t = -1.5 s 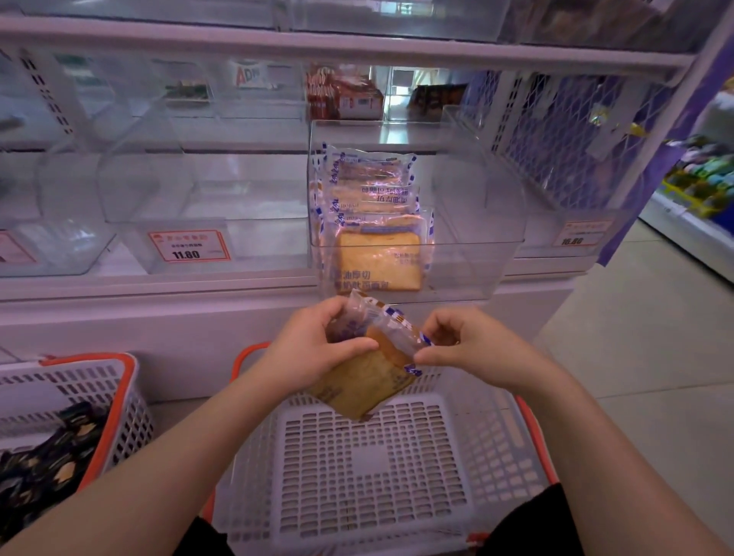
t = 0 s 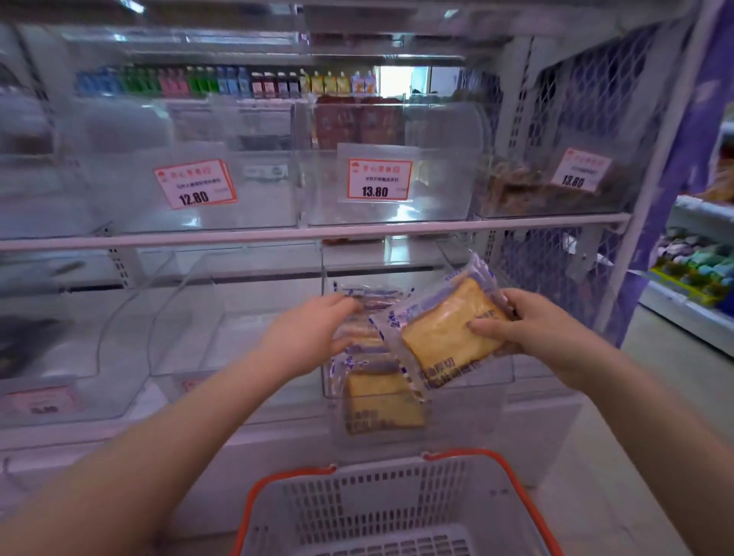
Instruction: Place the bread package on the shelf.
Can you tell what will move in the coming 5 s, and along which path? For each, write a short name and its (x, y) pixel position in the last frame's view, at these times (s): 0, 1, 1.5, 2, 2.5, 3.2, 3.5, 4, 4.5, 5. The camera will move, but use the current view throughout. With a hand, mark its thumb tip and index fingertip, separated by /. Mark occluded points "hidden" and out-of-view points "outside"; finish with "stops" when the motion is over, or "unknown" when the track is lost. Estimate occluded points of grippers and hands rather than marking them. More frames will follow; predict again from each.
bread slice in clear wrapper: (447, 330) (415, 374) (386, 372) (375, 399) (383, 398) (383, 398) (383, 399) (381, 396) (376, 386) (385, 381)
left hand: (353, 334)/(357, 306) (376, 347)/(367, 348) (370, 325)/(365, 330) (399, 388)/(400, 343) (360, 357)/(347, 348) (356, 330)/(351, 330) (410, 373)/(405, 349) (376, 400)/(382, 341) (371, 387)/(397, 330) (354, 307)/(353, 307)
right hand: (464, 325)/(470, 314) (427, 383)/(434, 366) (407, 382)/(409, 376) (408, 397)/(402, 389) (409, 338)/(415, 339) (416, 325)/(421, 331) (419, 368)/(432, 383) (415, 412)/(412, 405) (408, 397)/(406, 367) (404, 304)/(406, 302)

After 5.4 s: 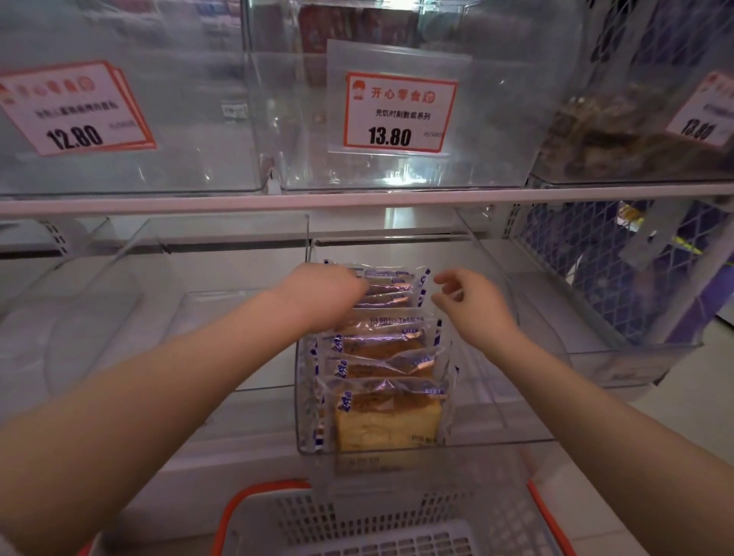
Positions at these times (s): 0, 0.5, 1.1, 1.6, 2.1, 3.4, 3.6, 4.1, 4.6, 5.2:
bread slice in clear wrapper: (389, 426) (389, 426) (389, 426) (389, 426) (389, 426) (385, 371) (384, 373) (383, 367) stops
clear plastic bin of bread packages: (424, 369) (424, 369) (424, 369) (424, 369) (433, 364) (416, 319) (413, 320) (413, 318) (416, 336) (416, 336)
empty white basket with orange handles: (388, 525) (388, 525) (388, 525) (388, 525) (388, 525) (388, 525) (388, 525) (388, 525) (388, 525) outside
left hand: (359, 300)/(358, 290) (344, 355)/(338, 342) (340, 376)/(341, 359) (343, 374)/(360, 352) (380, 406)/(371, 392) (349, 354)/(345, 325) (352, 344)/(354, 315) (271, 390)/(269, 378) (245, 500)/(251, 475) outside
right hand: (434, 291)/(431, 284) (445, 346)/(445, 352) (445, 372)/(435, 368) (464, 370)/(457, 351) (461, 405)/(464, 399) (419, 360)/(426, 349) (417, 349)/(435, 328) (373, 382)/(360, 364) (315, 511)/(311, 485) outside

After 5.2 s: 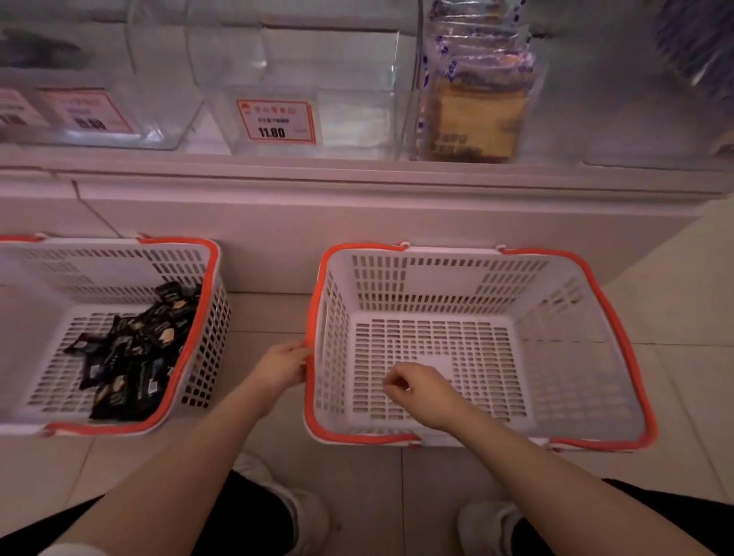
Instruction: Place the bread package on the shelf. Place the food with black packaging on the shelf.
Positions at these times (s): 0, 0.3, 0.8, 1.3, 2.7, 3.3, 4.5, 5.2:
empty white basket with orange handles: (464, 347) (563, 347) (713, 355) (658, 335) stops
white basket of black snack packets: (103, 335) (103, 335) (103, 335) (103, 335) (292, 374) (350, 359) (415, 331) (415, 331)
left hand: (316, 352)/(327, 347) (404, 355)/(429, 332) (468, 379)/(475, 375) (325, 349)/(329, 342) (411, 359)/(416, 335) (371, 474)/(374, 450) (430, 360)/(431, 359) (439, 394)/(428, 387)
right hand: (384, 381)/(384, 385) (411, 373)/(420, 351) (576, 386)/(580, 381) (419, 341)/(408, 327) (445, 325)/(446, 325) (386, 461)/(390, 447) (480, 345)/(481, 337) (475, 341)/(477, 327)

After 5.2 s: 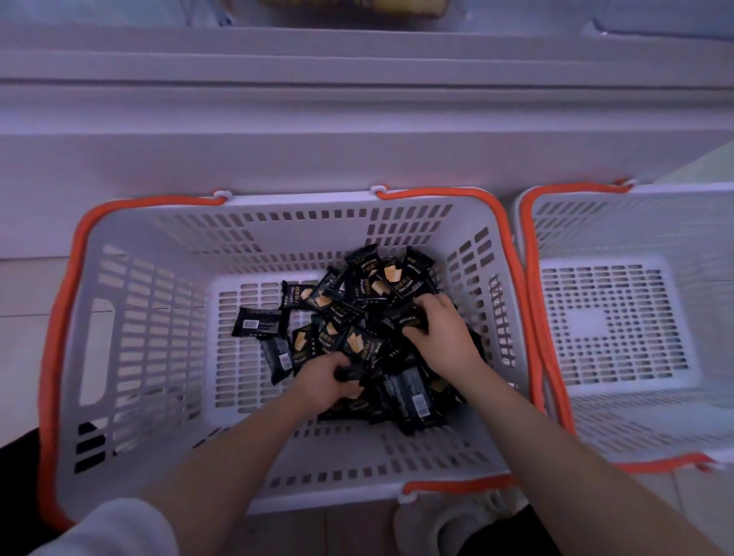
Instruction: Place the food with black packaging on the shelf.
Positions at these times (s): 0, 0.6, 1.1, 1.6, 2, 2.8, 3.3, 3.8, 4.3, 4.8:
black dry cake packet: (350, 369) (303, 304) (182, 186) (278, 140) (322, 71) hidden outside outside outside outside
black dry cake packet: (407, 321) (376, 263) (267, 154) (317, 152) (359, 84) outside outside outside outside outside
left hand: (361, 385)/(350, 375) (299, 296)/(286, 280) (121, 164)/(129, 201) outside unknown
right hand: (405, 321)/(410, 300) (360, 284)/(342, 265) (145, 186)/(145, 140) (256, 124)/(257, 110) (308, 64)/(295, 29) unknown

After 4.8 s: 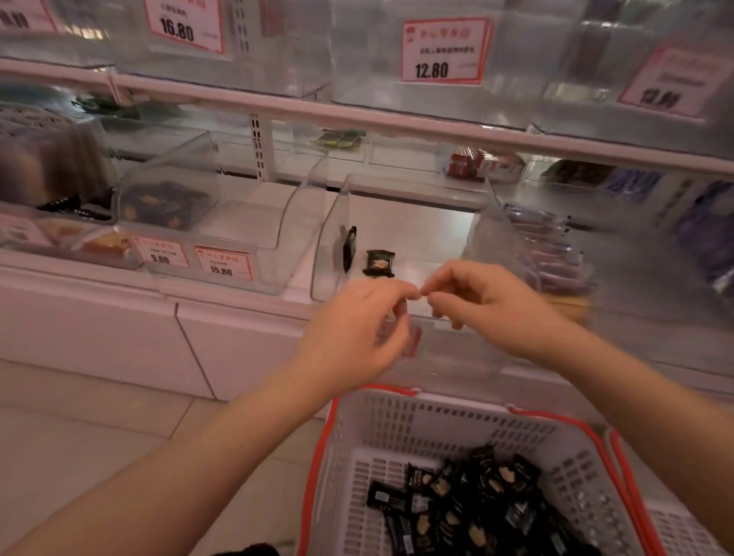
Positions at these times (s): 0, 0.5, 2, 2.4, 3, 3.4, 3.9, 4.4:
black dry cake packet: hidden hidden outside outside outside (447, 546) (483, 473) (522, 465)
black dry cake packet: hidden hidden hidden hidden (485, 534) (515, 534) (553, 500) (541, 452)
black dry cake packet: hidden hidden (508, 547) outside outside hidden hidden hidden
left hand: (405, 310)/(415, 295) (453, 519)/(443, 515) (465, 552)/(476, 548) (438, 541)/(442, 549) outside (444, 533)/(439, 525) (478, 471)/(477, 456) (558, 499)/(555, 454)
right hand: (425, 297)/(418, 296) (534, 536)/(535, 535) (520, 548)/(520, 541) outside (502, 555)/(485, 520) (514, 527)/(515, 515) (552, 517)/(537, 485) (515, 482)/(507, 459)

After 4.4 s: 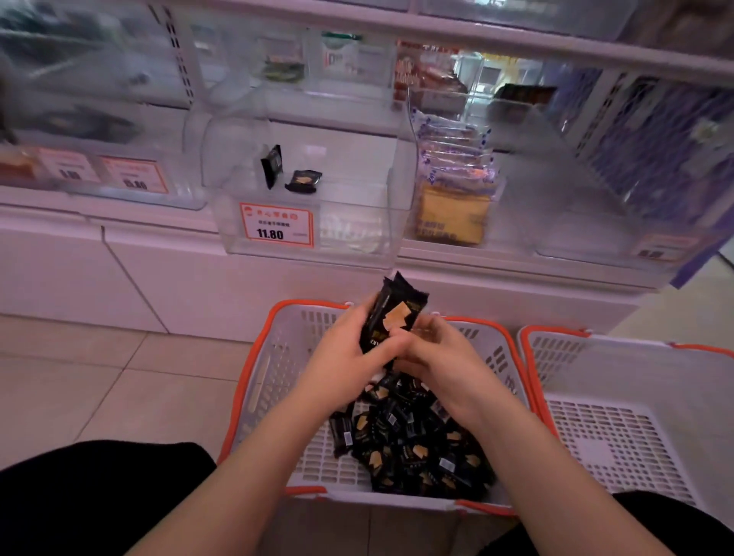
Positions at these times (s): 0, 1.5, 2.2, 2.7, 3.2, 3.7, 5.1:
black dry cake packet: (304, 181) (311, 169) (310, 174) (307, 170) (290, 164) (291, 164) (283, 168)
black dry cake packet: (391, 316) (332, 179) (322, 180) (314, 175) (297, 170) stops
black dry cake packet: (407, 305) (342, 183) (331, 181) (323, 176) (307, 171) (306, 168) (312, 174)
left hand: (412, 333)/(411, 298) (304, 184)/(304, 187) (314, 185)/(301, 189) (288, 172)/(289, 160) (277, 176)/(277, 174) (270, 164)/(274, 163) (382, 430)/(378, 430)
right hand: (387, 333)/(390, 323) (333, 184)/(347, 179) (320, 177)/(339, 171) (297, 178)/(322, 171) (296, 176)/(313, 165) (307, 176)/(312, 162) (453, 424)/(460, 432)

